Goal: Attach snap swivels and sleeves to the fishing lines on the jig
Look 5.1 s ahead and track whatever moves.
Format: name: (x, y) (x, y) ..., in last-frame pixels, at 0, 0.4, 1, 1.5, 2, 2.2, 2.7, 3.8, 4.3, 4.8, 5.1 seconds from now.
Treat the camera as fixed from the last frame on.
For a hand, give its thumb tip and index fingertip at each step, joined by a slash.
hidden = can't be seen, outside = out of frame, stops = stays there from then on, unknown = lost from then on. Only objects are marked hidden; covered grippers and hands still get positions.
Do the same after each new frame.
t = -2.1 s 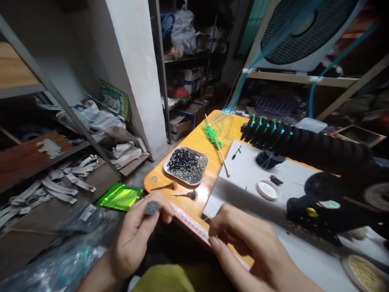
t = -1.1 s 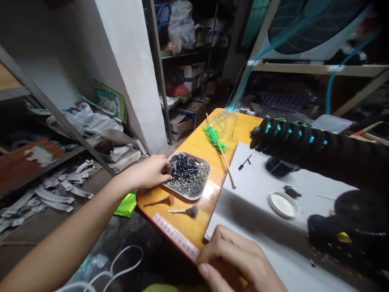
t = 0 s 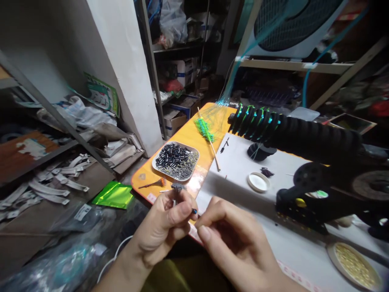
bunch of gray rubber stoppers: (177, 187) (166, 191) (170, 192) (173, 193) (172, 195) (168, 198) (162, 198) (171, 199) (156, 209) (137, 222) (178, 207)
small black sleeve: (194, 212) (189, 213) (192, 211) (193, 214) (194, 217) (193, 221) (192, 223) (198, 215) (210, 192) hidden hidden
left hand: (194, 202)/(187, 209) (187, 210)/(182, 211) (191, 207)/(190, 208) (193, 207)/(191, 211) (193, 213)/(191, 213) (196, 225)/(193, 221) (186, 215)/(192, 222) (185, 212)/(186, 217) unknown
right hand: (200, 223)/(204, 243) (200, 215)/(214, 241) (199, 226)/(220, 245) (200, 228)/(218, 247) (195, 223)/(212, 245) (189, 226)/(199, 246) (192, 229)/(189, 237) (214, 229)/(200, 221) (218, 192)/(208, 182) (184, 258)/(181, 262) (194, 214)/(197, 225)

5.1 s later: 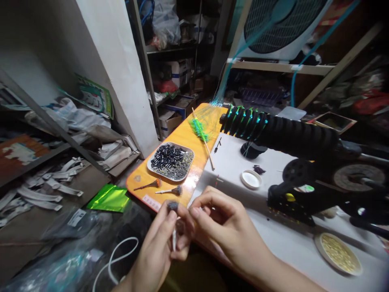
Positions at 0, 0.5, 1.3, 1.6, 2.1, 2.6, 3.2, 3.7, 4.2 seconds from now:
bunch of gray rubber stoppers: (173, 208) (181, 209) (175, 215) (175, 214) (166, 213) (148, 216) (160, 214) (149, 218) (139, 221)
left hand: (179, 208)/(187, 212) (186, 212)/(187, 218) (181, 213)/(184, 227) (181, 214)/(184, 226) (175, 214)/(177, 227) (158, 215)/(160, 216) (186, 217)/(193, 209) unknown
right hand: (188, 213)/(191, 223) (188, 211)/(186, 217) (195, 209)/(192, 216) (195, 210)/(193, 217) (187, 222)/(182, 220) (188, 226)/(182, 233) (186, 214)/(187, 224) (198, 199)/(194, 200) (241, 147)/(227, 150)

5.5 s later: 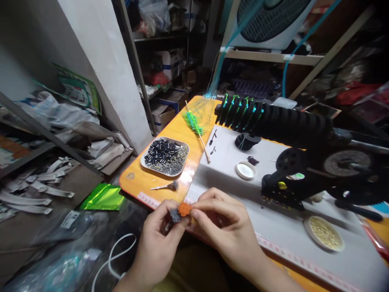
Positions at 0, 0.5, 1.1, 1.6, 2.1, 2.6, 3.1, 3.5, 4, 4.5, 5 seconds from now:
bunch of gray rubber stoppers: (175, 216) (157, 213) (164, 210) (130, 198) (150, 189) (190, 212) (182, 213) (178, 215) (163, 223) (171, 215) (121, 169)
bunch of orange rubber stoppers: (184, 209) (166, 208) (174, 208) (141, 192) (152, 176) stops
left hand: (189, 214)/(187, 217) (174, 212)/(172, 218) (183, 212)/(181, 222) (147, 191)/(145, 188) (155, 191)/(159, 194) (195, 214)/(200, 225) (191, 216)/(190, 229) (185, 214)/(192, 228) (172, 220)/(178, 225) (177, 213)/(181, 227) (134, 167)/(147, 167)
right hand: (192, 210)/(187, 215) (201, 212)/(191, 211) (199, 219)/(189, 216) (203, 216)/(197, 219) (199, 211)/(193, 212) (201, 213)/(197, 216) (199, 217)/(194, 215) (200, 220)/(194, 219) (194, 222)/(189, 222) (196, 222)/(189, 222) (202, 218)/(200, 227)

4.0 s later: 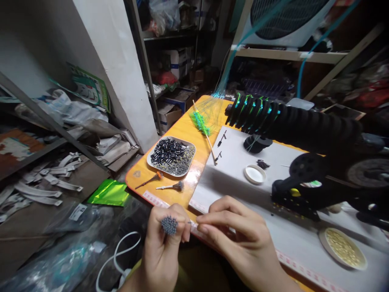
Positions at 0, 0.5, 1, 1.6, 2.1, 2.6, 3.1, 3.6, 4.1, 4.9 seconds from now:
bunch of gray rubber stoppers: (169, 225) (177, 216) (128, 168) hidden hidden (180, 183) (190, 201) (190, 202) (193, 205) (158, 220)
left hand: (178, 222)/(184, 228) (183, 215)/(187, 229) (141, 166)/(154, 167) (175, 158)/(175, 164) (174, 160)/(176, 164) (197, 187)/(185, 197) (207, 205)/(204, 218) (207, 204)/(203, 217) (212, 209)/(208, 216) (187, 250)/(184, 206)
right hand: (201, 226)/(195, 226) (202, 226)/(195, 226) (208, 222)/(206, 231) (206, 221)/(199, 229) (205, 219)/(196, 224) (220, 211)/(217, 215) (221, 220)/(218, 218) (219, 219)/(217, 217) (219, 216)/(214, 211) (191, 234)/(187, 237)

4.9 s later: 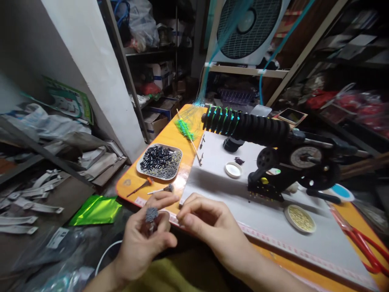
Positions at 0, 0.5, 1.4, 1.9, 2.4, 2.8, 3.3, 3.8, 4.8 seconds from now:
bunch of gray rubber stoppers: (151, 216) (148, 224) (167, 216) (176, 212) (176, 220) (165, 226) (170, 221) (143, 227) (161, 210)
bunch of orange rubber stoppers: (148, 182) (148, 182) (148, 182) (148, 182) (148, 182) (148, 182) (148, 182) (148, 182) (174, 211)
left hand: (177, 235)/(173, 202) (162, 226)/(162, 234) unknown
right hand: (179, 220)/(177, 225) (179, 243)/(171, 240) (175, 253)/(168, 247) (187, 215)/(182, 219) (188, 221)/(185, 226) (193, 228)/(185, 226) (194, 230)/(185, 224) (188, 235)/(183, 237) (186, 217)/(179, 211)

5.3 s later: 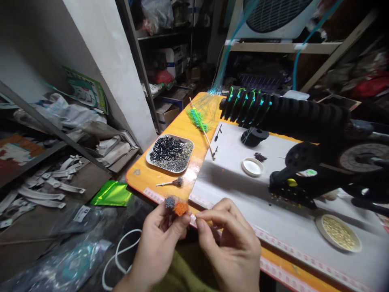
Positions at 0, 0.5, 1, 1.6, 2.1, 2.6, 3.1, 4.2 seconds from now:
bunch of gray rubber stoppers: (170, 203) (164, 202) (167, 201) (173, 204) (124, 176) (155, 188) (185, 209) (162, 224)
bunch of orange rubber stoppers: (181, 208) (173, 206) (173, 207) (181, 209) (136, 176) (148, 176) stops
left hand: (190, 211)/(186, 215) (181, 211)/(180, 221) (185, 209)/(184, 220) (191, 215)/(191, 220) (146, 180)/(145, 176) (156, 190)/(163, 197) (188, 213)/(192, 220) (169, 220)/(176, 232)
right hand: (200, 219)/(194, 218) (206, 223)/(200, 221) (207, 225)/(200, 222) (199, 226)/(191, 217) (207, 219)/(203, 223) (199, 214)/(192, 214) (199, 211)/(191, 212) (202, 232)/(193, 228)

